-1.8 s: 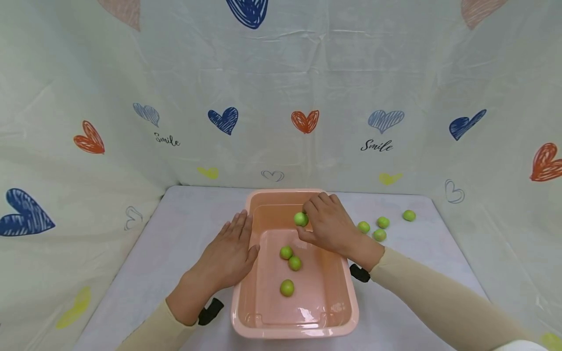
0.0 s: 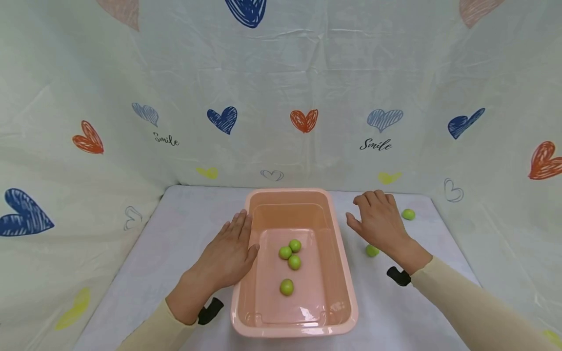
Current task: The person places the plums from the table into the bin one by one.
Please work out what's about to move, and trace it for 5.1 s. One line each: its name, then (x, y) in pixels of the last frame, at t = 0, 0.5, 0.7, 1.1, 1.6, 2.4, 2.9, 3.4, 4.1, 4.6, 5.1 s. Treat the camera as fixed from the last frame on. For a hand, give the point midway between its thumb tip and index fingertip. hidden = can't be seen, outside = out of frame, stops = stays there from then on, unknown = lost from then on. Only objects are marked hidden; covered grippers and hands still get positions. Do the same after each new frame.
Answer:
green plum: (372, 251) (372, 251) (372, 251) (372, 251) (372, 250) (372, 241) (368, 226) (350, 208) (295, 237) (286, 252) (283, 252)
right hand: (354, 210) (378, 233) (379, 240) (377, 249) (375, 253) (377, 243) (374, 228) (356, 210) (296, 239) (287, 253) (284, 253)

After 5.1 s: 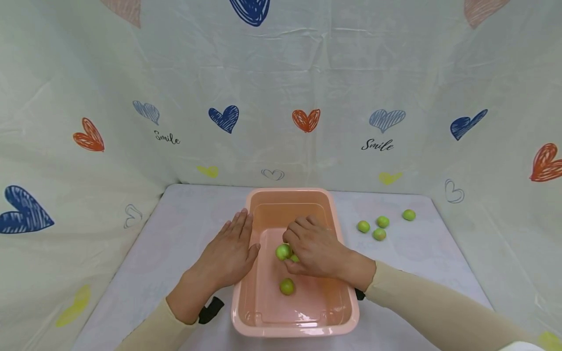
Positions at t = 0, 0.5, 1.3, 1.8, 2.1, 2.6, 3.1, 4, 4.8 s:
green plum: (379, 234) (379, 234) (379, 234) (379, 234) (379, 234) (378, 234) (383, 227) (379, 219) (351, 196)
right hand: (285, 253) (286, 251) (333, 208) (377, 213) (384, 229) (384, 237) (389, 231) (383, 222) (356, 198)

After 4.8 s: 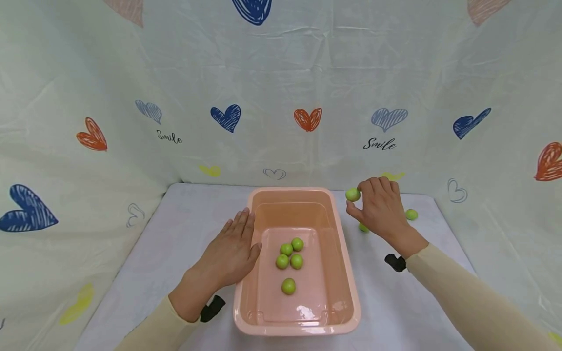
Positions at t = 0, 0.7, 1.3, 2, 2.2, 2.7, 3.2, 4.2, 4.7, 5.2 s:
green plum: (353, 195) (312, 213) (283, 251) (279, 263) (281, 228) stops
right hand: (358, 197) (314, 216) (283, 255) (281, 264) (279, 264) (280, 261) (289, 245) (383, 205) (389, 221) (389, 223)

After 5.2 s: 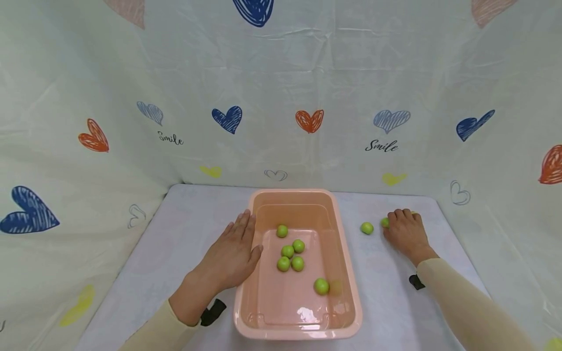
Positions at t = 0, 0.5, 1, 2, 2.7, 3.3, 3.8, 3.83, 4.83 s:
green plum: (386, 223) (391, 213) (387, 211) (370, 202) (348, 197) (318, 216) (304, 238) (304, 239) (293, 278)
right hand: (391, 225) (396, 219) (391, 216) (374, 204) (351, 198) (321, 218) (305, 241) (303, 243) (296, 258)

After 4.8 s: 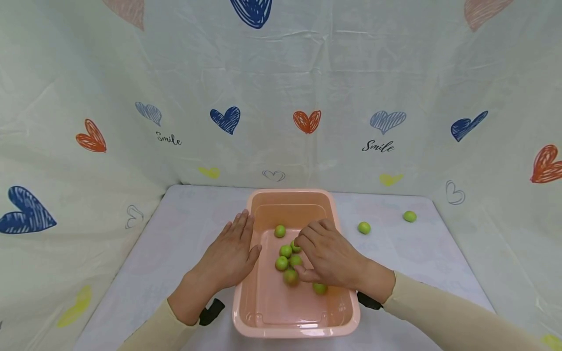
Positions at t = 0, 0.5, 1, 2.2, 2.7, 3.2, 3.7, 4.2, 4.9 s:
green plum: (364, 227) (364, 227) (364, 227) (364, 227) (365, 228) (377, 219) (377, 214) (366, 206) (340, 193)
right hand: (294, 257) (301, 246) (340, 203) (367, 230) (370, 231) (382, 223) (383, 218) (370, 208) (345, 193)

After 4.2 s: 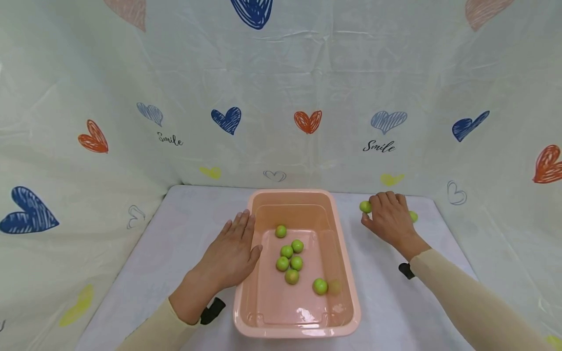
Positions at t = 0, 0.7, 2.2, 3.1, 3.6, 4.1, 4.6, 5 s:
green plum: (366, 207) (341, 193) (281, 261) (277, 280) stops
right hand: (371, 208) (345, 193) (281, 263) (279, 258) (304, 225) (355, 193) (390, 199) (416, 210)

